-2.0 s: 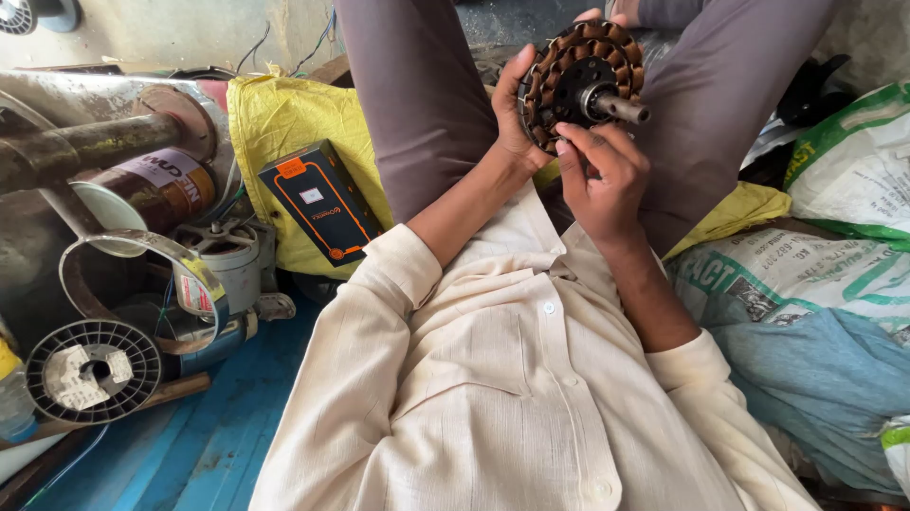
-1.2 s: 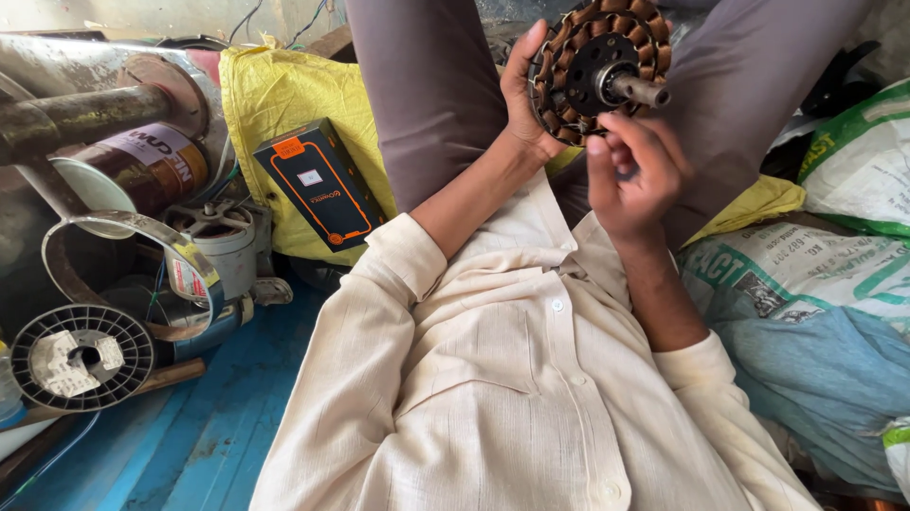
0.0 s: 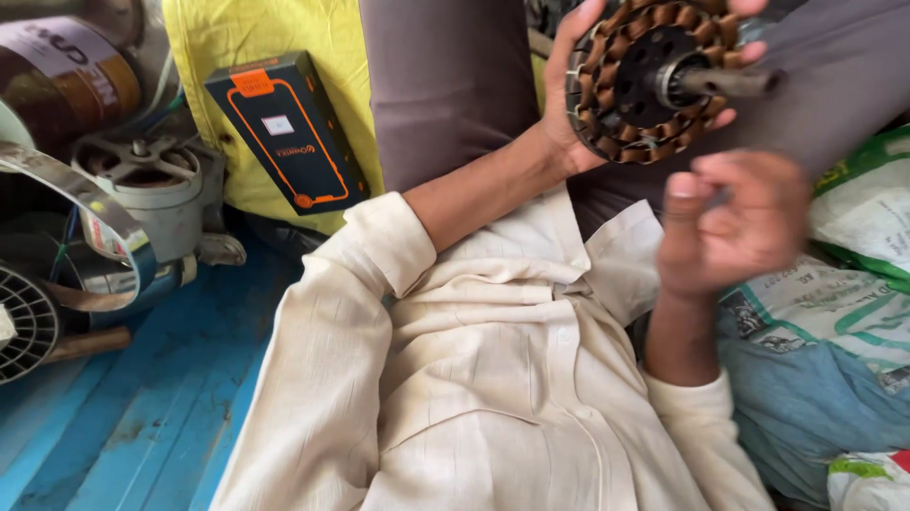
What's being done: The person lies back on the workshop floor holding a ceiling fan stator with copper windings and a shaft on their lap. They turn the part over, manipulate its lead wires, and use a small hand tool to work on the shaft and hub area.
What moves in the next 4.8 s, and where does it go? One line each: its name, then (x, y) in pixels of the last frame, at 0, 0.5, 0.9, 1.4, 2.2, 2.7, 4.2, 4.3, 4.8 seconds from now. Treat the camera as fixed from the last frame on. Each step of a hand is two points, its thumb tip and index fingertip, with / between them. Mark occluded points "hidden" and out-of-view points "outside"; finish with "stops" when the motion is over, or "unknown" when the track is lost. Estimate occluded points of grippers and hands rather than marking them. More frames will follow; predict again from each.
left hand: outside (607, 14)/(704, 28) (590, 11)/(695, 29) (585, 34)/(662, 57) (586, 53)/(663, 72) (610, 55)/(657, 80) (611, 60)/(649, 89) (608, 57)/(651, 81) (600, 55)/(658, 79)
right hand: (686, 173)/(721, 159) (593, 144)/(613, 130) (603, 136)/(616, 131) (594, 137)/(616, 124) (610, 131)/(622, 124) (605, 133)/(625, 130) (602, 145)/(616, 170) (598, 151)/(616, 174) (607, 147)/(627, 166)

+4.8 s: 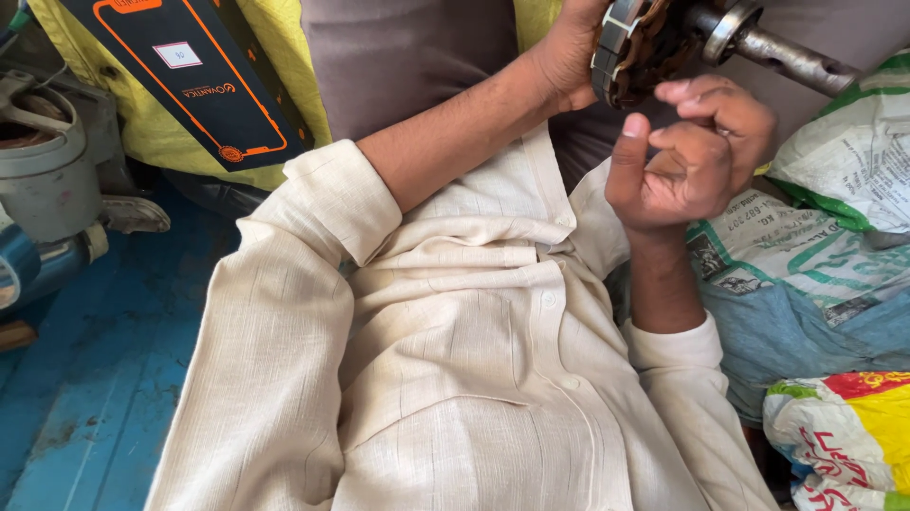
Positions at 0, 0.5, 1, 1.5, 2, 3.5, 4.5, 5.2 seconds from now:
left hand: outside/(679, 19) outside/(674, 12) outside/(670, 10) outside/(671, 12) outside/(673, 17) outside/(660, 12) outside/(662, 15) outside/(670, 10)
right hand: (637, 115)/(658, 140) (630, 104)/(647, 131) (627, 89)/(661, 111) (649, 87)/(680, 109) (684, 96)/(702, 130) (690, 82)/(728, 102) (674, 82)/(722, 83) (677, 72)/(717, 75)

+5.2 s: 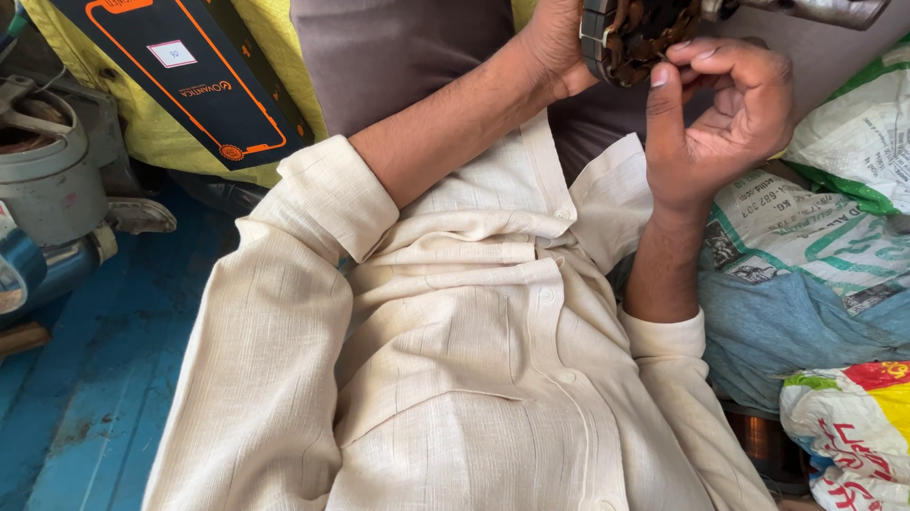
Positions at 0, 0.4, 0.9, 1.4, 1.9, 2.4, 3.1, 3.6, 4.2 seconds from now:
ceiling fan stator with copper windings and shaft: (650, 20) (652, 21) (651, 23) (654, 25) (654, 23) (643, 31) (684, 3) (694, 18) (676, 18)
left hand: outside outside outside/(659, 8) outside/(663, 11) outside/(658, 5) outside/(649, 18) outside outside outside
right hand: (665, 58)/(705, 59) (663, 64)/(703, 60) (660, 69)/(681, 62) (663, 65)/(676, 60) (680, 68)/(691, 62) (668, 62)/(678, 55) (679, 110)/(681, 110) (703, 125)/(691, 126) (732, 130)/(704, 129)

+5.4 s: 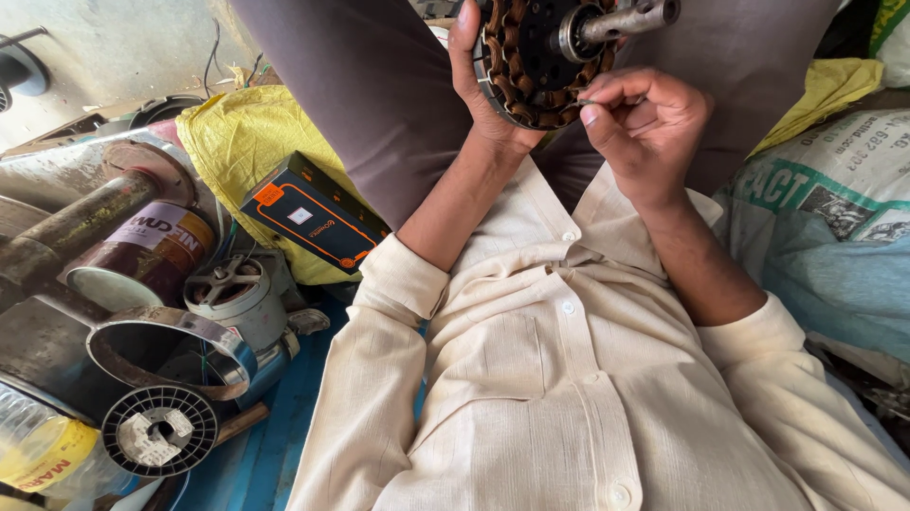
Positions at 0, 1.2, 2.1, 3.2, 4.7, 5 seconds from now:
ceiling fan stator with copper windings and shaft: (547, 50) (541, 43) (534, 36) (533, 36) (528, 42) (524, 42)
left hand: (462, 18)/(548, 2) (455, 13)/outside (444, 7)/outside (446, 6)/outside (443, 7)/outside (445, 10)/outside
right hand: (587, 105)/(599, 99) (592, 99)/(592, 107) (592, 109)/(596, 106) (576, 110)/(580, 104) (627, 28)/outside (553, 96)/(558, 79)

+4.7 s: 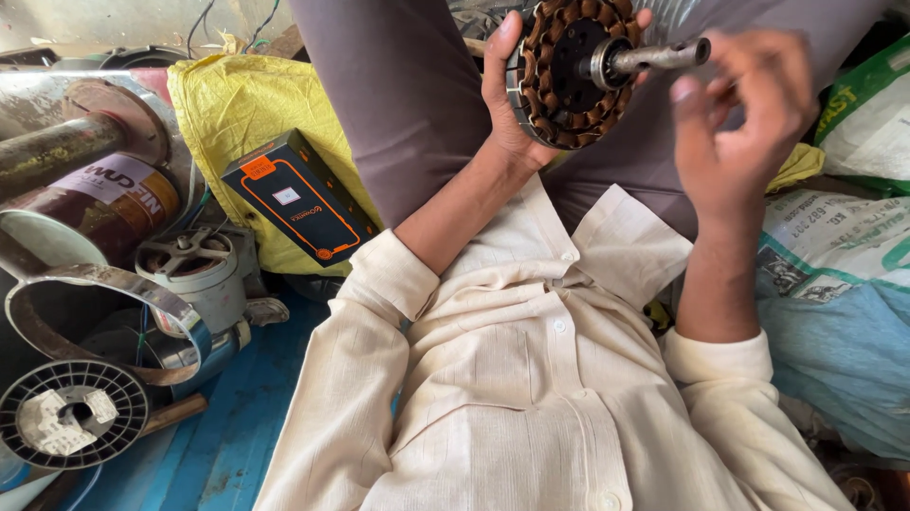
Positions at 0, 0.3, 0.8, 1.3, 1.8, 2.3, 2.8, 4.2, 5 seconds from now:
ceiling fan stator with copper windings and shaft: (576, 68) (575, 68) (574, 59) (574, 67) (585, 68) (585, 63) (582, 64) (539, 62) (542, 86)
left hand: (504, 15)/outside (505, 18)/(604, 5) (499, 10)/(609, 2) (498, 9)/outside (514, 21)/(631, 2) (523, 25)/(626, 6) (514, 19)/(619, 7) (461, 20)/outside (462, 39)/outside
right hand: (677, 78)/(698, 57) (589, 124)/(600, 110) (614, 98)/(626, 88) (573, 155)/(584, 147) (574, 125)/(581, 119) (563, 128)/(580, 113) (604, 114)/(607, 103) (739, 92)/(697, 57) (596, 101)/(606, 57)

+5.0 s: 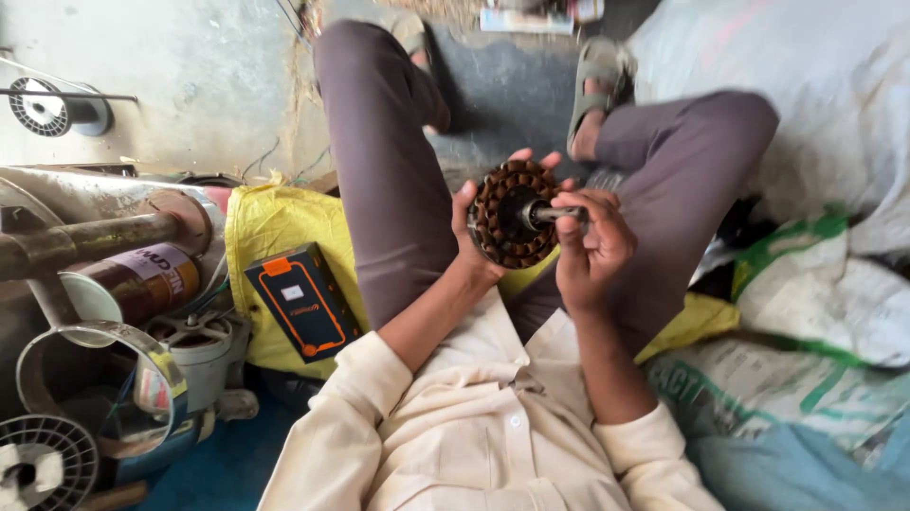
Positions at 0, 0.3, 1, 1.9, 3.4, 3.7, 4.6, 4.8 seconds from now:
ceiling fan stator with copper windings and shaft: (515, 214) (561, 207) (590, 196) (596, 198) (528, 220) (553, 222) (665, 341) (662, 345)
left hand: (465, 181)/(532, 151) (455, 181)/(513, 154) (421, 182)/(505, 145) (556, 246)/(544, 201) (479, 186)/(533, 184) (496, 182)/(545, 184) (523, 176)/(556, 151) (535, 186)/(558, 160)
right hand: (547, 224)/(556, 201) (643, 181)/(620, 177) (624, 172)/(599, 160) (631, 176)/(599, 164) (548, 247)/(558, 219) (568, 250)/(589, 227) (667, 352)/(678, 348) (640, 369)/(662, 348)

